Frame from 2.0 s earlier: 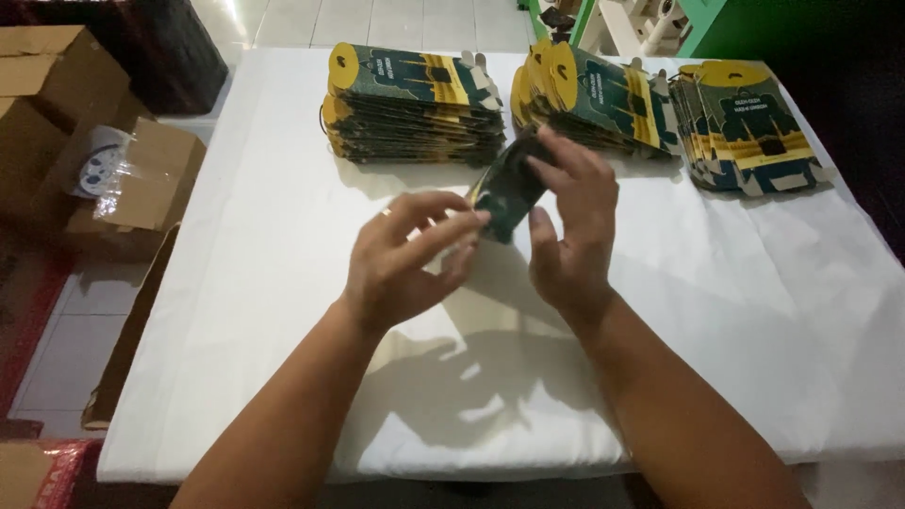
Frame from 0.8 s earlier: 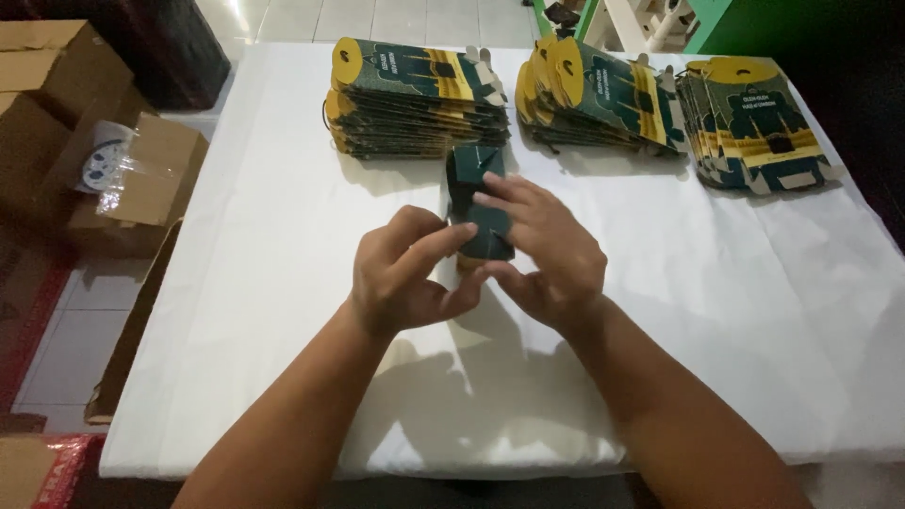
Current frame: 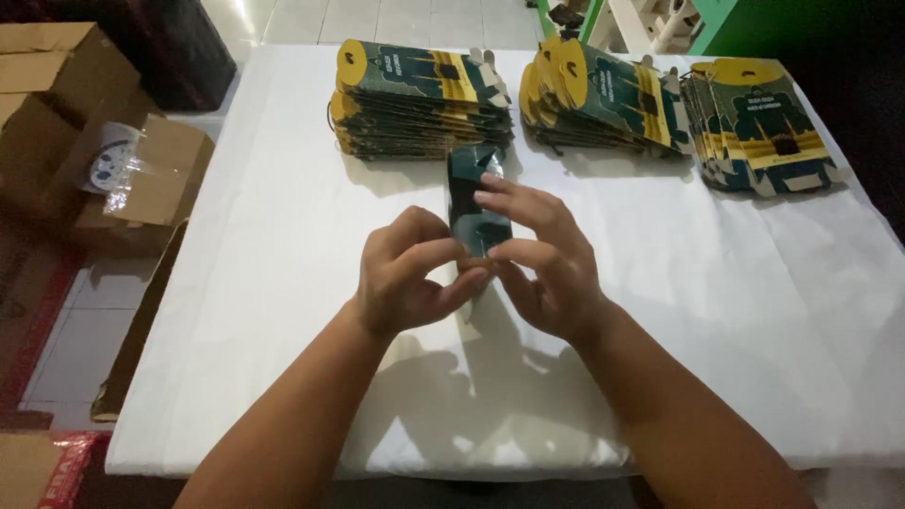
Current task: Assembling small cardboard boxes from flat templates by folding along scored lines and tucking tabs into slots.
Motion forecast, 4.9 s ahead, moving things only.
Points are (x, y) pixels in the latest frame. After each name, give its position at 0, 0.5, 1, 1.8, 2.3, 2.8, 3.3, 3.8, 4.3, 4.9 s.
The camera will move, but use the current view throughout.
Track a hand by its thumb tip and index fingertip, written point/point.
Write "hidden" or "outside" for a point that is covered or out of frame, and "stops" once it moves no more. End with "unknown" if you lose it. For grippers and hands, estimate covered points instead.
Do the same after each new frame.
green and yellow cardboard gift box: (478, 206) (480, 208) (495, 205) (506, 222) (502, 225) (506, 220) (487, 210) (485, 221) (472, 199) (480, 200)
left hand: (487, 267)/(473, 255) (485, 266)/(464, 256) (477, 237)/(448, 210) (473, 245)/(464, 231) (483, 257)/(458, 240) (480, 254)/(460, 238) (470, 232)/(483, 189) (488, 245)/(488, 214) (488, 236)/(474, 197) (453, 224)/(443, 183)
right hand: (482, 257)/(485, 255) (487, 275)/(484, 252) (576, 197)/(565, 194) (481, 244)/(495, 228) (498, 218)/(499, 216) (498, 234)/(515, 239) (534, 223)/(505, 190) (504, 220)/(506, 203) (505, 224)/(507, 192) (520, 217)/(529, 180)

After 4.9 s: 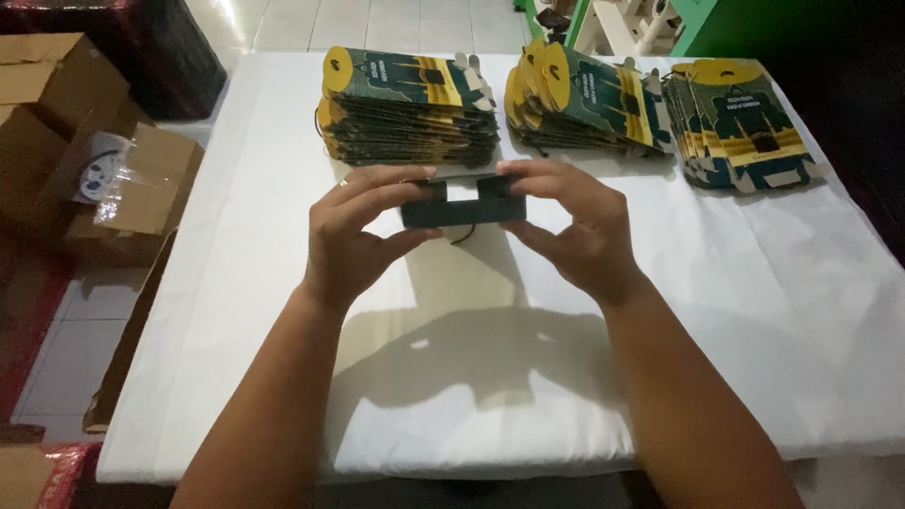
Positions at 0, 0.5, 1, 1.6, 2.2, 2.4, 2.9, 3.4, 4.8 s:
green and yellow cardboard gift box: (464, 202) (461, 204) (470, 222) (480, 228) (465, 200) (453, 216) (463, 229) (456, 188) (473, 231)
left hand: (438, 227)/(427, 186) (483, 307)/(449, 179) (485, 275)/(464, 224) (491, 279)/(471, 232) (495, 268)/(439, 177) (455, 243)/(419, 166) (481, 276)/(442, 214) (444, 213)/(416, 170) (484, 273)/(459, 177)
right hand: (504, 219)/(510, 182) (462, 284)/(480, 201) (497, 234)/(487, 190) (487, 231)/(500, 197) (461, 250)/(507, 168) (475, 254)/(493, 181) (469, 261)/(485, 206) (497, 210)/(572, 129) (518, 282)/(474, 226)

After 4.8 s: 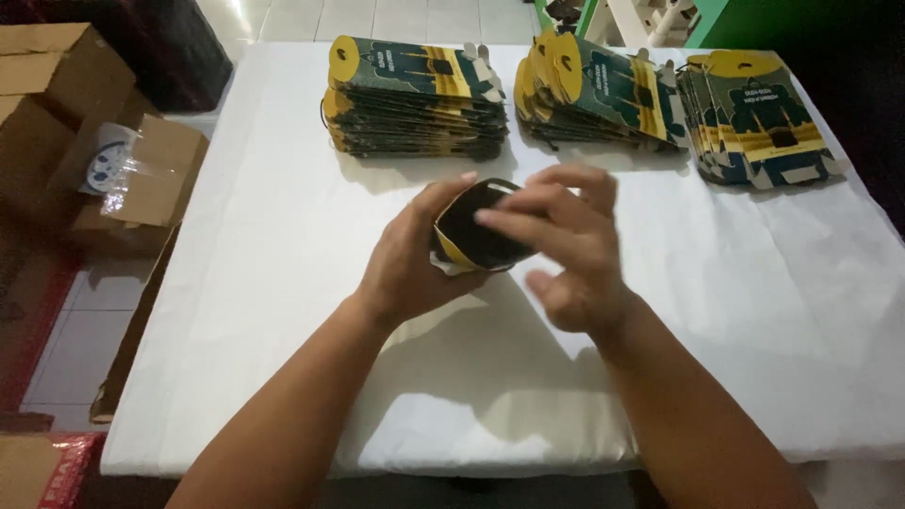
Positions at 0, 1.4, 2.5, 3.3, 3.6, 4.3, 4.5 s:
green and yellow cardboard gift box: (481, 226) (470, 214) (474, 222) (479, 222) (479, 220) (100, 305) (158, 383)
left hand: (492, 269)/(467, 171) (437, 207)/(434, 187) (450, 210)/(460, 200) (459, 213)/(468, 202) (461, 265)/(451, 194) (57, 302)/(73, 322) (90, 265)/(97, 263)
right hand: (528, 279)/(482, 221) (516, 205)/(521, 179) (504, 215)/(504, 190) (503, 215)/(512, 188) (504, 217)/(520, 189) (497, 252)/(494, 234) (487, 258)/(476, 214)

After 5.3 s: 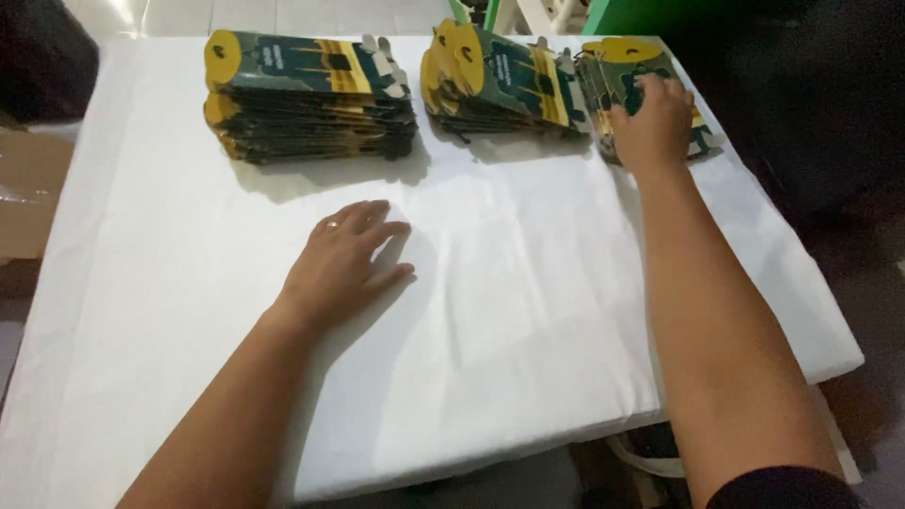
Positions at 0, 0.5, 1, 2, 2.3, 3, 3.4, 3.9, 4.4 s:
green and yellow cardboard gift box: (656, 96) (652, 97) (690, 64) (387, 178) (395, 184) (392, 188) (381, 210) (392, 211) (383, 216)
left hand: (408, 267)/(408, 229) (404, 260)/(405, 228) (394, 236)/(400, 223) (356, 203)/(355, 170) (366, 221)/(362, 171) (428, 259)/(358, 158) (369, 258)/(257, 175) (359, 223)/(377, 210) (331, 208)/(353, 196)
right hand: (617, 105)/(641, 86) (629, 126)/(643, 117) (710, 103)/(724, 83) (430, 200)/(415, 165) (430, 211)/(419, 164) (427, 233)/(416, 188) (412, 234)/(408, 192) (415, 231)/(393, 222) (450, 236)/(422, 212)

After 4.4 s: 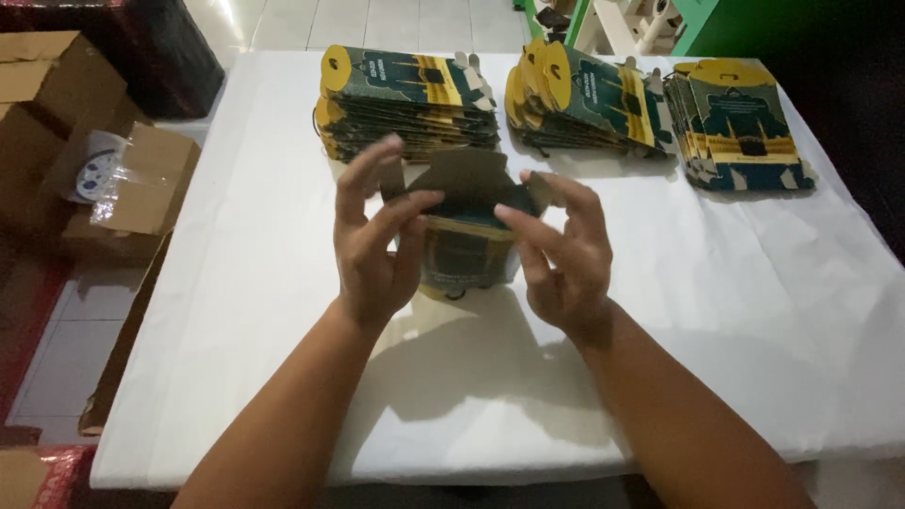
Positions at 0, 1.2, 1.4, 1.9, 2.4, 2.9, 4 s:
green and yellow cardboard gift box: (464, 222) (475, 210) (478, 209) (477, 205) (478, 200) (506, 191) (479, 205)
left hand: (418, 210)/(438, 200) (477, 248)/(471, 216) (467, 248)/(473, 232) (465, 251)/(470, 242) (438, 248)/(430, 181) (477, 247)/(470, 196) (487, 270)/(471, 249)
right hand: (524, 247)/(500, 221) (490, 242)/(487, 228) (492, 243)/(488, 233) (495, 255)/(504, 240) (478, 252)/(524, 228) (533, 202)/(536, 173) (475, 257)/(492, 239)

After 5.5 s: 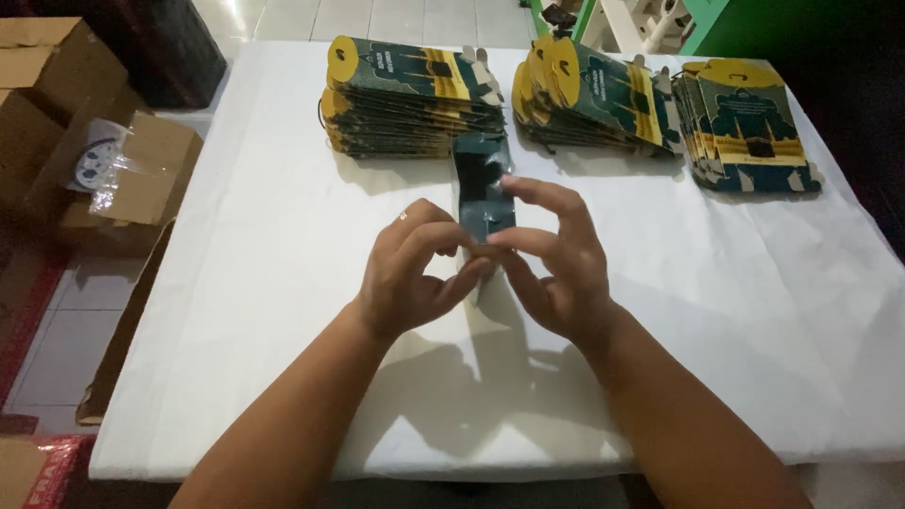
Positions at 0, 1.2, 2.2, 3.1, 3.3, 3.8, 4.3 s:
green and yellow cardboard gift box: (484, 201) (511, 226) (516, 224) (510, 217) (510, 217) (492, 231) (482, 226)
left hand: (487, 260)/(476, 245) (487, 248)/(486, 224) (490, 256)/(466, 245) (481, 247)/(457, 235) (469, 233)/(453, 231) (485, 257)/(481, 224) (482, 250)/(483, 214)
right hand: (493, 253)/(489, 243) (487, 258)/(506, 232) (507, 223)/(517, 232) (565, 226)/(513, 194) (560, 224)/(513, 188) (506, 239)/(504, 211) (529, 235)/(497, 199)

